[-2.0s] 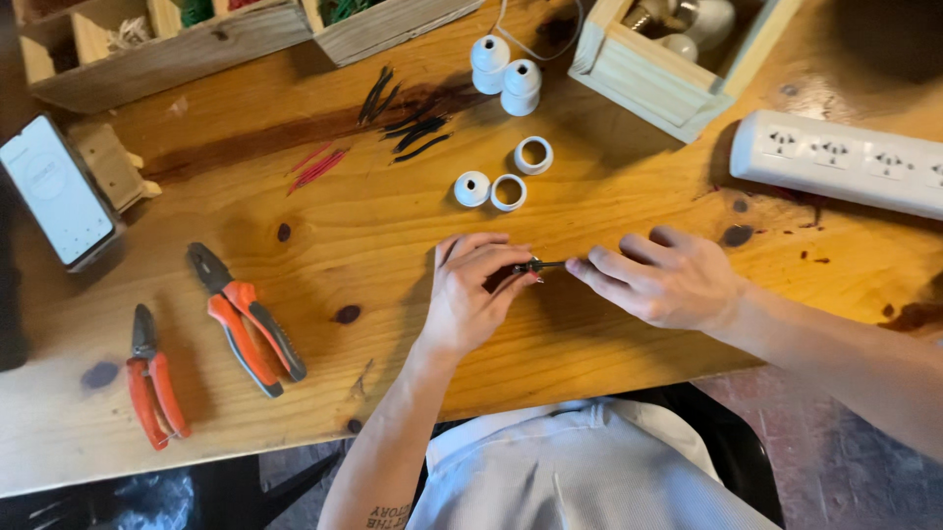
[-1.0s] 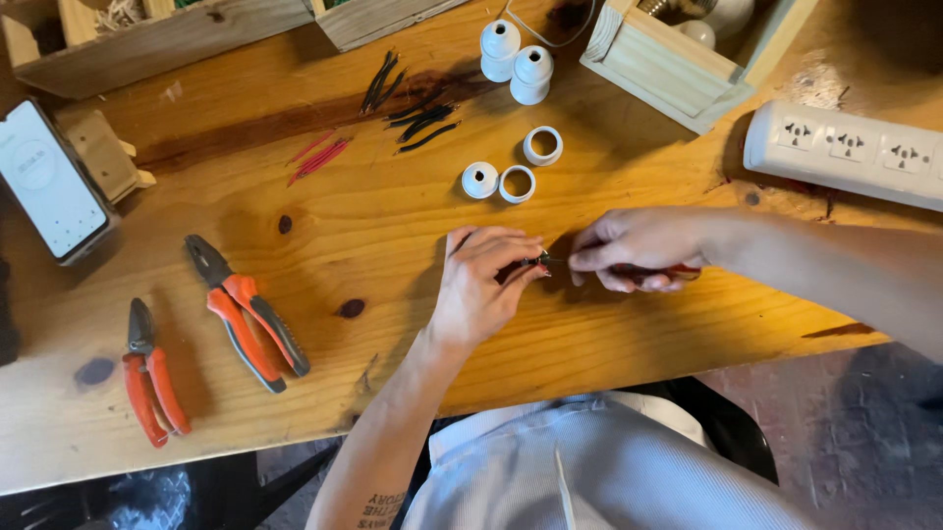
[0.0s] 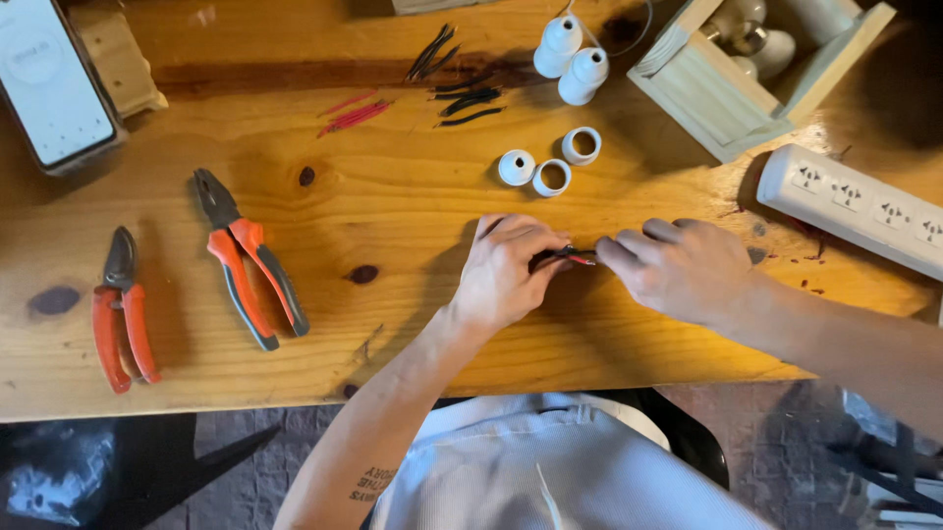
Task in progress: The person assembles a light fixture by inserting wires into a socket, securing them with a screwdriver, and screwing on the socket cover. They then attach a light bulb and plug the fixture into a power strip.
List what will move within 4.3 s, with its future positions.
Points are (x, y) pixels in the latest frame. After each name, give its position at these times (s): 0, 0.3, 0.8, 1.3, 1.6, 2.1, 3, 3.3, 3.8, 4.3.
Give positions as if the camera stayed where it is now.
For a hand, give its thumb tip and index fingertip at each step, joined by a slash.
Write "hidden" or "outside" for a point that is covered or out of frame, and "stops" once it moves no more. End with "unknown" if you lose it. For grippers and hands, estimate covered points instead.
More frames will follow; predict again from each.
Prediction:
screwdriver with red handle: (589, 253) (591, 255) (617, 244) (657, 146) hidden hidden hidden hidden hidden hidden
socket core with red and black wires: (551, 258) (554, 258) (550, 245) (476, 301) (454, 306) (462, 224) (525, 162) (529, 167) stops
white domed socket cap: (516, 166) (516, 166) (516, 166) (516, 166) (516, 166) (586, 138) (607, 167) (603, 175) (600, 174) (595, 174)
left hand: (566, 261)/(564, 249) (562, 262)/(564, 251) (566, 257)/(565, 236) (481, 294)/(489, 259) (492, 300)/(477, 269) (507, 203)/(500, 170) (549, 166)/(560, 154) (550, 173)/(560, 163) stops
right hand: (627, 254)/(615, 247) (596, 260)/(625, 278) (616, 249)/(614, 260) (649, 163)/(657, 138) (545, 187)/(543, 147) (595, 148)/(594, 119) (623, 165)/(612, 149) (619, 174)/(607, 158) (619, 173)/(605, 157) (610, 175)/(603, 159)

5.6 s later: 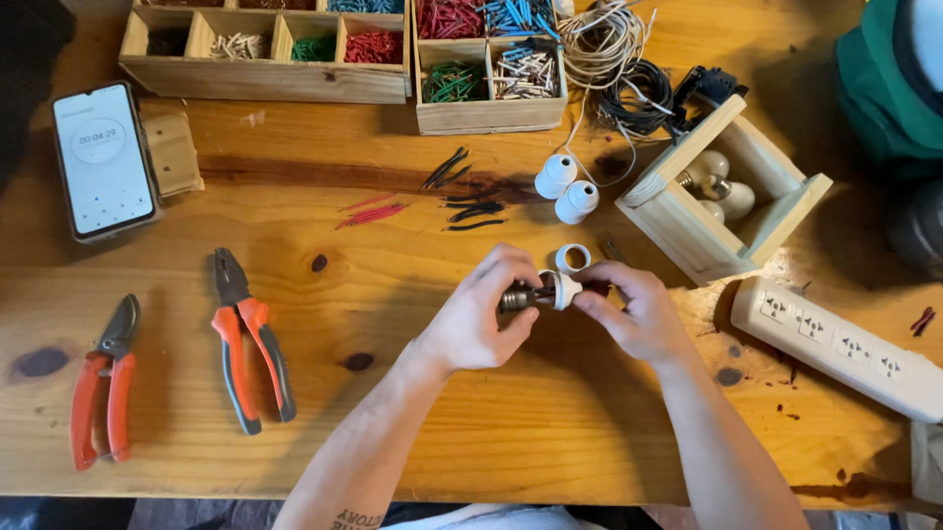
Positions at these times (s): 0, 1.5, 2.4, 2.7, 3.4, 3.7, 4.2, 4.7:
socket core with red and black wires: (523, 299) (541, 296) (545, 293) (545, 293) (542, 279) (526, 274) (528, 280) (546, 289)
white domed socket cap: (566, 291) (567, 297) (569, 293) (566, 295) (564, 287) (547, 280) (551, 284) (561, 293)
left hand: (535, 307)/(540, 285) (554, 309)/(556, 285) (549, 310)/(553, 275) (549, 311)/(555, 275) (559, 312)/(558, 253) (544, 299)/(542, 248) (541, 304)/(543, 252) (556, 314)/(561, 264)
right hand: (575, 300)/(575, 280) (567, 319)/(572, 283) (571, 308)/(571, 277) (567, 308)/(566, 276) (560, 305)/(568, 266) (567, 313)/(565, 272) (557, 317)/(561, 285) (559, 319)/(572, 309)

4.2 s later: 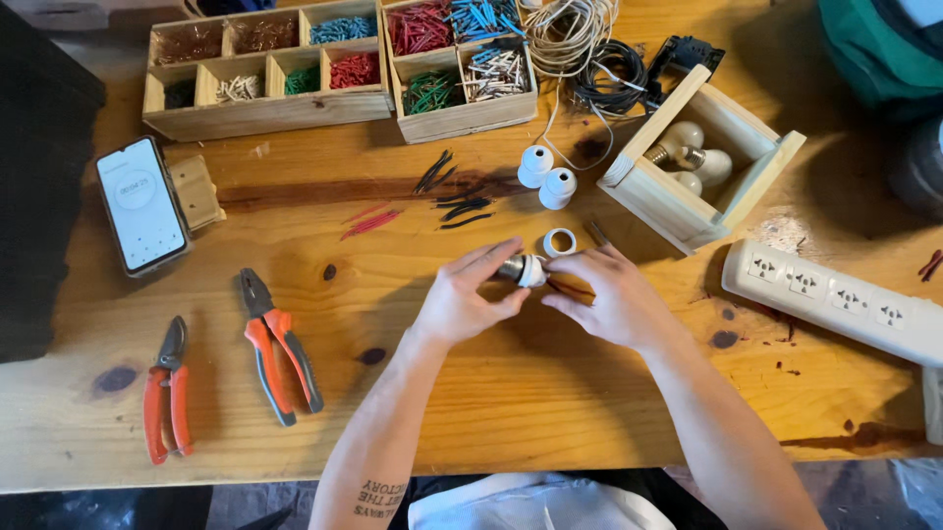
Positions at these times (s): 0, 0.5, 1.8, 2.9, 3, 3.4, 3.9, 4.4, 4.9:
socket core with red and black wires: (511, 269) (529, 276) (489, 244) (545, 280) (545, 280) (564, 276) (572, 273) (543, 263) (521, 250)
white domed socket cap: (532, 271) (542, 278) (486, 259) (525, 280) (524, 280) (529, 271) (533, 263) (523, 257) (491, 241)
white threaded socket ring: hidden hidden (529, 274) (535, 279) (535, 279) (551, 274) (560, 270) (555, 265) (566, 293)
left hand: (526, 290)/(519, 243) (538, 298)/(535, 252) (500, 272)/(481, 213) (520, 297)/(526, 258) (519, 297)/(526, 259) (525, 292)/(515, 239) (540, 288)/(461, 202) (532, 273)/(522, 240) (496, 254)/(486, 224)
right hand: (543, 300)/(542, 271) (546, 302)/(558, 291) (530, 290)/(527, 256) (539, 296)/(535, 265) (541, 296)/(539, 264) (542, 294)/(546, 257) (549, 294)/(559, 248) (547, 282)/(558, 244) (556, 311)/(553, 280)

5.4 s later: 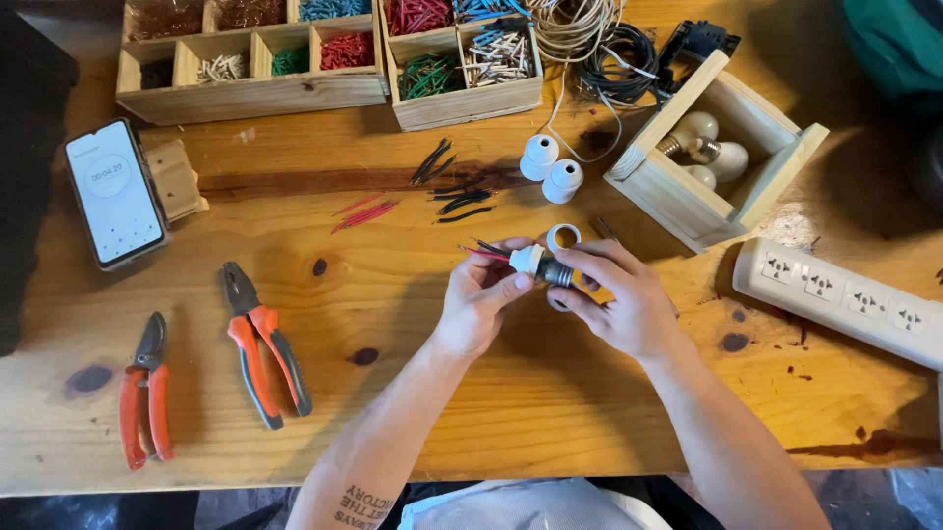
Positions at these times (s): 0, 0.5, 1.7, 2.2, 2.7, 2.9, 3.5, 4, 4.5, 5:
socket core with red and black wires: (554, 271) (556, 274) (521, 247) (543, 261) stops
white domed socket cap: (525, 261) (530, 269) (496, 242) (520, 259) (530, 265) stops
white threaded socket ring: (558, 299) (558, 299) (562, 300) (562, 264) (554, 269) stops
left hand: (533, 277)/(524, 238) (549, 289)/(537, 243) (505, 259)/(494, 223) (534, 278)/(520, 236) (548, 285)/(534, 246) (550, 291)/(536, 244) (551, 286)/(538, 243) (554, 285)/(539, 246) (552, 277)/(536, 245) (549, 279)/(532, 248)
right hand: (552, 291)/(554, 254) (548, 289)/(548, 253) (555, 320)/(551, 283) (556, 286)/(568, 249) (549, 292)/(557, 256) (552, 291)/(554, 252) (561, 283)/(557, 259) (553, 288)/(558, 248) (548, 289)/(560, 259) (552, 289)/(561, 249)

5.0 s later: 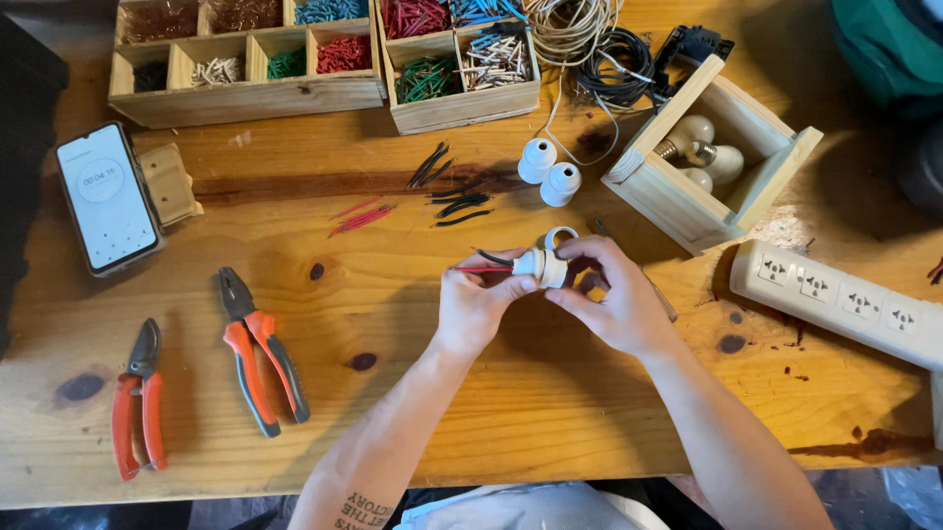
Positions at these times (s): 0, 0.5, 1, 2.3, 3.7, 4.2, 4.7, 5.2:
right hand: (553, 291)/(561, 251) (552, 289)/(557, 246) (556, 292)/(563, 251) (560, 291)/(563, 253) (569, 266)/(553, 266) (558, 281)/(549, 282) (564, 295)/(559, 259) (553, 303)/(555, 249)

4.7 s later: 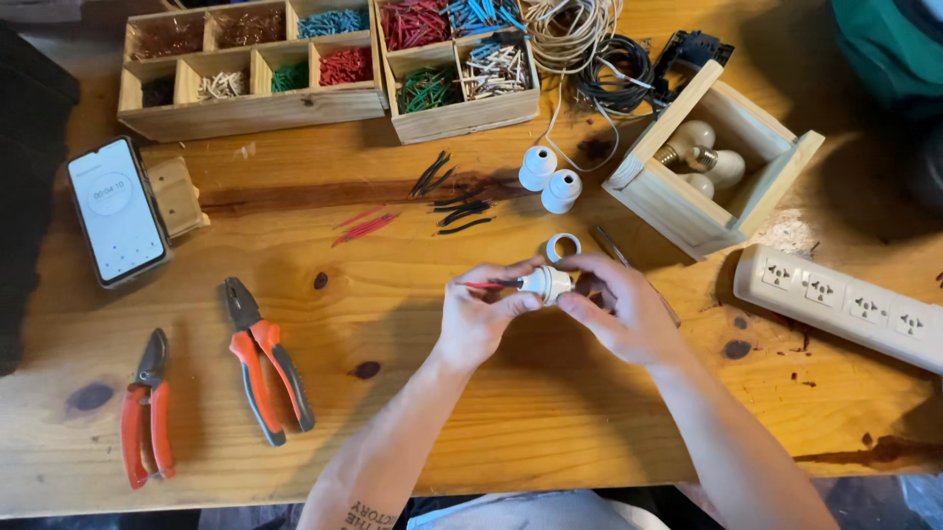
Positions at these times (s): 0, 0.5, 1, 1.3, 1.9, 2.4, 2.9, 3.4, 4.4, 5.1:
socket core with red and black wires: (550, 284) (549, 281) (551, 282) (548, 282) (552, 304) (532, 274) (528, 270) (537, 275) (544, 280) (539, 274)
white domed socket cap: (536, 283) (528, 278) (532, 279) (530, 279) (540, 299) (507, 266) (510, 266) (517, 270) (523, 280) (518, 273)
white threaded socket ring: (558, 286) (550, 281) (553, 282) (551, 283) (556, 305) (528, 273) (529, 271) (538, 275) stops
white threaded socket ring: (563, 249) (563, 249) (563, 249) (563, 249) (563, 249) (562, 248) (555, 275) (560, 282) (569, 281) (561, 275)
left hand: (549, 302)/(535, 270) (544, 297)/(530, 263) (542, 298)/(531, 266) (544, 283)/(532, 253) (546, 312)/(541, 279) (517, 283)/(515, 247) (522, 278)/(513, 252) (535, 285)/(521, 255) (542, 302)/(532, 255) (537, 295)/(529, 250)
right hand: (564, 300)/(560, 264) (553, 308)/(555, 254) (582, 281)/(566, 284) (539, 299)/(551, 265) (557, 270)/(542, 308) (567, 267)/(582, 230) (554, 299)/(567, 263) (549, 298)/(559, 266) (571, 273)/(561, 287) (559, 294)/(558, 259)

